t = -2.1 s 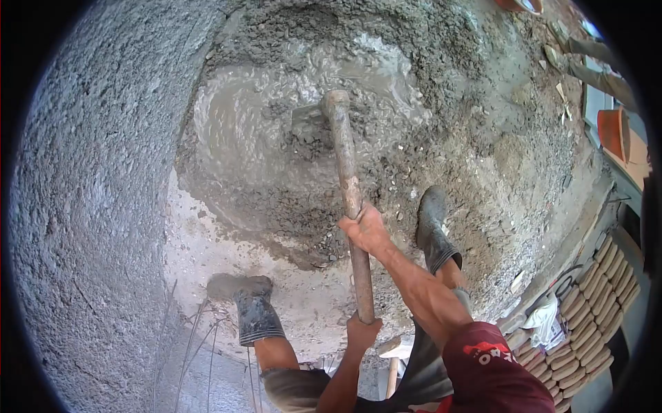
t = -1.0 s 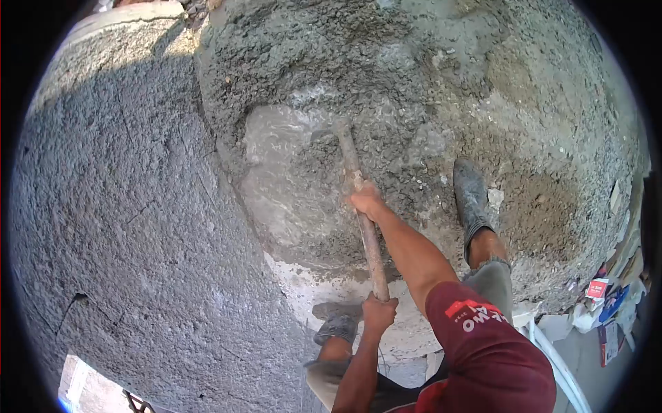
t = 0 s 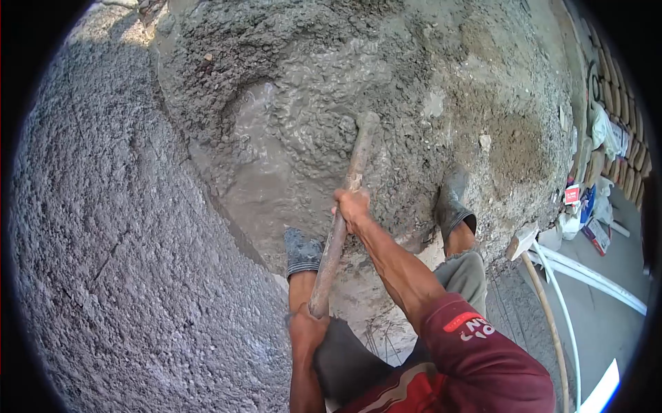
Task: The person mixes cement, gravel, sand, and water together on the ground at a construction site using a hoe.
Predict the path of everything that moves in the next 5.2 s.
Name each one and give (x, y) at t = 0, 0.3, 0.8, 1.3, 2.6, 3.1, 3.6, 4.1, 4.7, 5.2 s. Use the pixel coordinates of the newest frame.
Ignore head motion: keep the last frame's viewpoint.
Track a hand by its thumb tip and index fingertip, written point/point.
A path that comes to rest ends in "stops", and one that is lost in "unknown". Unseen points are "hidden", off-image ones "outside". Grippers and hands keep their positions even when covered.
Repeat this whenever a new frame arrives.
wooden-handled hoe: (352, 186) (428, 181) (374, 203) (389, 170) (434, 109) (402, 160) (366, 211) (439, 170) (361, 214) (430, 191)
left hand: (328, 313)/(314, 305) (371, 297)/(358, 290) (302, 315)/(289, 308) (351, 288)/(338, 282) (397, 234)/(383, 226) (353, 275)/(339, 264) (341, 336)/(327, 332) (394, 275)/(383, 265) (323, 340)/(312, 334) (360, 280)/(351, 270)
right hand: (338, 192)/(341, 193) (409, 186)/(412, 184) (356, 206)/(355, 208) (380, 176)/(383, 171) (423, 117)/(425, 119) (383, 165)/(385, 171) (361, 222)/(364, 213) (421, 177)/(422, 181) (351, 224)/(355, 218) (410, 197)/(408, 199)

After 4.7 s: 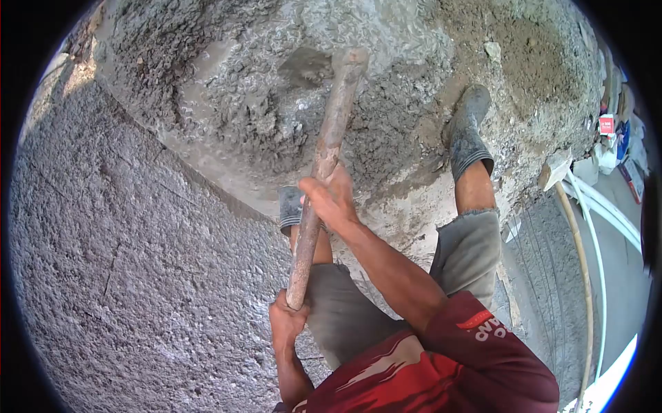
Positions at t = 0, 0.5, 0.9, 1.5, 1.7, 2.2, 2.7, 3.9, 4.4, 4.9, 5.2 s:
wooden-handled hoe: (326, 160) (418, 116) (296, 174) (425, 97) (387, 143) (376, 137) (407, 144) (336, 128) (212, 14) (263, 31) (341, 111)
left hand: (306, 301)/(296, 295) (339, 234)/(330, 223) (283, 314)/(269, 311) (373, 217)/(363, 205) (315, 257)/(303, 244) (331, 280)/(318, 275) (340, 261)/(329, 251) (305, 279)/(292, 270) (281, 238)/(270, 222) (384, 184)/(373, 186) (425, 270)/(411, 271)
right hand: (305, 178)/(316, 168) (395, 125)/(395, 128) (285, 187)/(293, 177) (407, 104)/(409, 110) (370, 145)/(369, 148) (363, 144)/(366, 140) (386, 148)/(390, 150) (318, 142)/(323, 144) (174, 66)/(194, 53) (259, 58)/(277, 52) (337, 132)/(346, 124)

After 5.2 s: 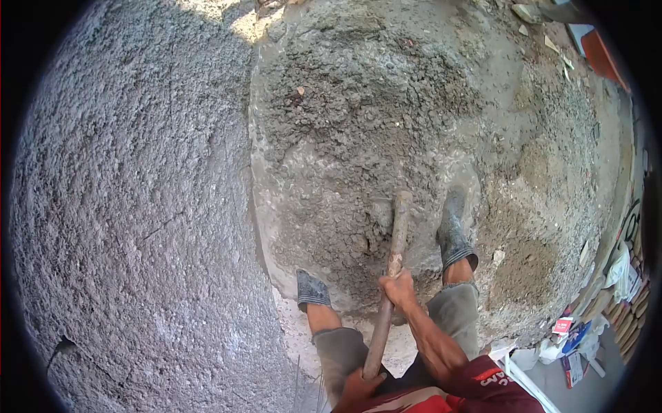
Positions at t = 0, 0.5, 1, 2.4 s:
wooden-handled hoe: (394, 263) (332, 80) (362, 220) (414, 244)
left hand: (386, 374)/(373, 372) (358, 217)/(352, 211) (386, 325)/(382, 326) (425, 340)/(421, 336)
right hand: (384, 273)/(390, 270) (321, 108)/(329, 104) (352, 238)/(357, 238) (393, 252)/(400, 249)

